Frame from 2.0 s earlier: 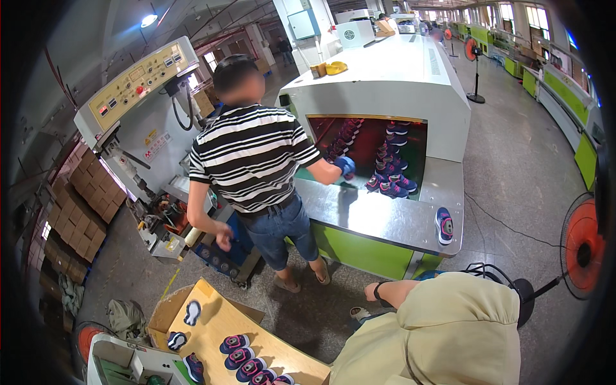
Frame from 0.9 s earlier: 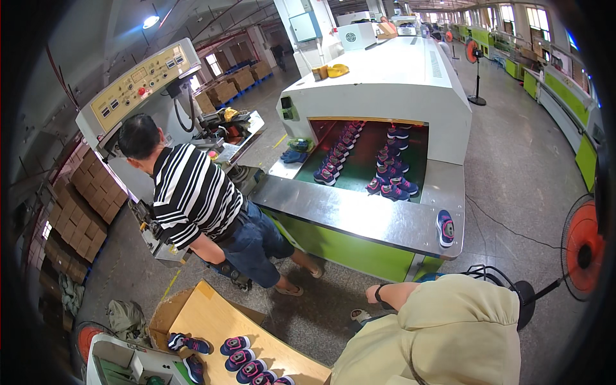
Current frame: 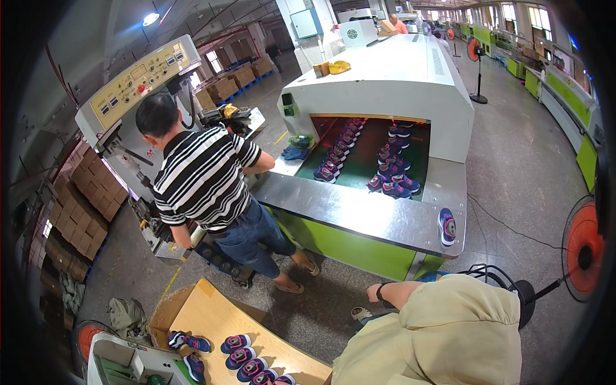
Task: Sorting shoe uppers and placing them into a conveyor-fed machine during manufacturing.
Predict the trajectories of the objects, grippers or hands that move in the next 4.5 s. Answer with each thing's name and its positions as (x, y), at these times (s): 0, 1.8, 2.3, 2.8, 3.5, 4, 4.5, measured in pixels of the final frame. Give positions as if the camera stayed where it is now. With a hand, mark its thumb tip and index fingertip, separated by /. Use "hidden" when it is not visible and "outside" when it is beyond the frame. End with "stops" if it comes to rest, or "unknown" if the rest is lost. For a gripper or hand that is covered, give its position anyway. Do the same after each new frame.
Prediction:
left hand: (274, 382)/(269, 382) (276, 381)/(269, 381) (275, 381)/(270, 381) (280, 384)/(271, 384) (285, 379)/(275, 381) stops
right hand: (370, 301)/(373, 299) (370, 300)/(373, 298) (369, 301)/(373, 298) (373, 302)/(376, 299) (369, 290)/(370, 288) (267, 307)/(263, 300) (211, 324)/(215, 314)

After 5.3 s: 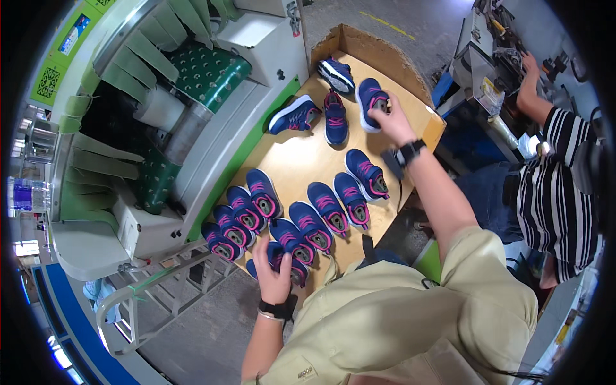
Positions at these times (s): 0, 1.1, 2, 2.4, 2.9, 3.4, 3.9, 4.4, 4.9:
navy and pink sneaker: (335, 118) (335, 118) (335, 118) (335, 118) (335, 118) (335, 118) (333, 140) (230, 247) (137, 177)
navy and pink sneaker: (372, 104) (199, 74) (175, 69) (175, 69) (175, 69) (175, 69) hidden hidden hidden
navy and pink sneaker: (366, 173) (366, 173) (366, 173) (366, 173) (351, 193) (182, 88) (161, 90) stops
navy and pink sneaker: (260, 269) (120, 174) (120, 174) (120, 174) hidden hidden hidden hidden hidden
navy and pink sneaker: hidden (357, 83) (361, 152) (333, 158) (131, 184) (129, 169) (129, 169) (129, 169) hidden
navy and pink sneaker: (351, 199) (351, 199) (351, 199) (351, 199) (351, 199) (351, 199) (351, 199) (323, 206) (309, 171)
left hand: (290, 258)/(268, 238) (224, 211)/(183, 199) unknown
right hand: (369, 110)/(381, 90) (208, 93)/(201, 58) (365, 175)/(371, 137) (337, 178)/(343, 162) (357, 209)/(364, 180) (200, 108)/(184, 80) (334, 148)/(343, 127) (325, 226)/(326, 197) (322, 179)/(329, 144)

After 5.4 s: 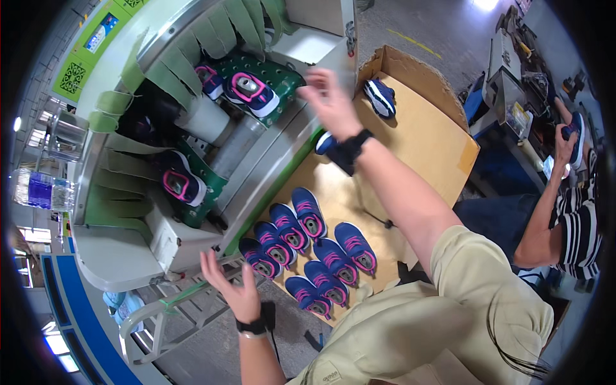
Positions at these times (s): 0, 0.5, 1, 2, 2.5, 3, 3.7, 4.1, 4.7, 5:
navy and pink sneaker: (379, 97) (379, 97) (379, 97) (379, 97) (379, 97) (379, 97) (383, 100) (382, 195) (358, 277) (215, 213)
navy and pink sneaker: (325, 142) (334, 147) (358, 196) (187, 189) (187, 171) (187, 171) (187, 171) (187, 171) hidden hidden
navy and pink sneaker: (355, 247) (355, 247) (355, 247) (309, 116) (263, 84) (263, 84) (263, 84) hidden hidden hidden
navy and pink sneaker: hidden hidden hidden (374, 149) (364, 158) (371, 236) (371, 236) (371, 236) (371, 236) (359, 243)
left hand: (246, 268)/(210, 250) (313, 301)/(299, 287) (321, 306)/(300, 290) (195, 190)/(164, 187) (264, 277)/(238, 259) (345, 274)/(332, 250) (346, 282)/(326, 259) (343, 279)/(323, 255) (355, 288)/(348, 252) (230, 233)/(196, 217)
right hand: (298, 96)/(308, 68) (353, 160)/(347, 136) (361, 218)/(362, 205) (320, 144)/(334, 96) (356, 162)/(373, 140) (393, 228)/(382, 214) (373, 108)/(390, 94) (407, 210)/(393, 177) (383, 258)/(369, 242) (362, 265)/(362, 234)

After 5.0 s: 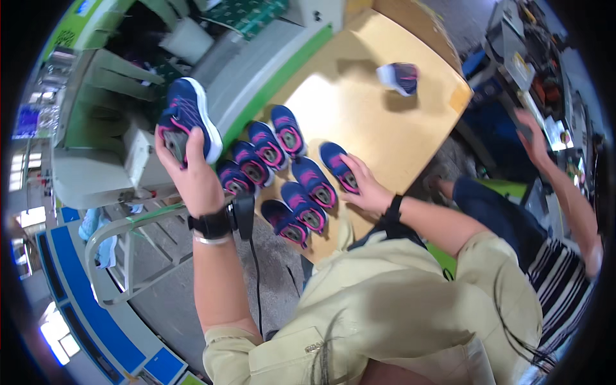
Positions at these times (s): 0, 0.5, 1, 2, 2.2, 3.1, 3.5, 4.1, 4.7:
navy and pink sneaker: (188, 120) (159, 101) (155, 94) hidden hidden hidden hidden hidden hidden
navy and pink sneaker: (340, 166) outside (223, 11) (223, 11) (223, 11) hidden hidden hidden hidden
navy and pink sneaker: (399, 78) (399, 78) (342, 71) (339, 165) stops
left hand: (198, 131)/(168, 124) (178, 94)/(146, 105) (250, 224)/(235, 209) (308, 200)/(294, 171) (307, 194)/(294, 165) (325, 242)/(341, 217) (320, 237)/(335, 204) (329, 227)/(345, 194) (330, 233)/(342, 201)
right hand: (344, 193)/(343, 157) (274, 33)/outside (340, 81)/(347, 69) (367, 254)/(366, 254) (381, 297)/(378, 296) (410, 298)/(410, 297) (409, 307)/(411, 307) (368, 322)/(365, 320) (383, 302)/(382, 301)

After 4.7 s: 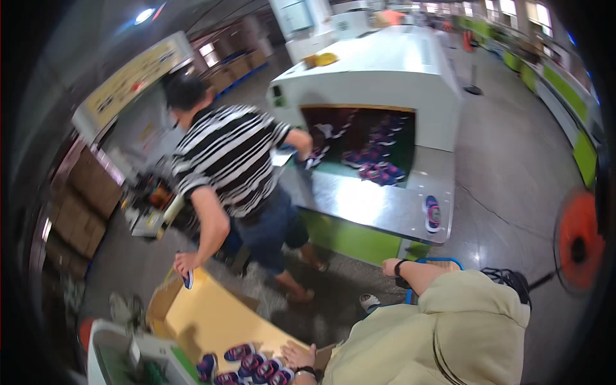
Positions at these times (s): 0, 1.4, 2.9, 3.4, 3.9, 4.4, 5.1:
navy and pink sneaker: (257, 271) (257, 271) (257, 271) (257, 271) (193, 340) (210, 352) (210, 352)
navy and pink sneaker: hidden hidden (195, 316) (215, 345) (217, 363) stops
left hand: (316, 347)/(286, 342) (267, 358)/(251, 363) (280, 360)/(267, 368) stops
right hand: (383, 274)/(385, 273) (240, 314)/(238, 314) (232, 327)/(220, 323) (216, 347)/(213, 347) (201, 334)/(190, 328) (236, 333)/(230, 332) (268, 322)/(247, 321)

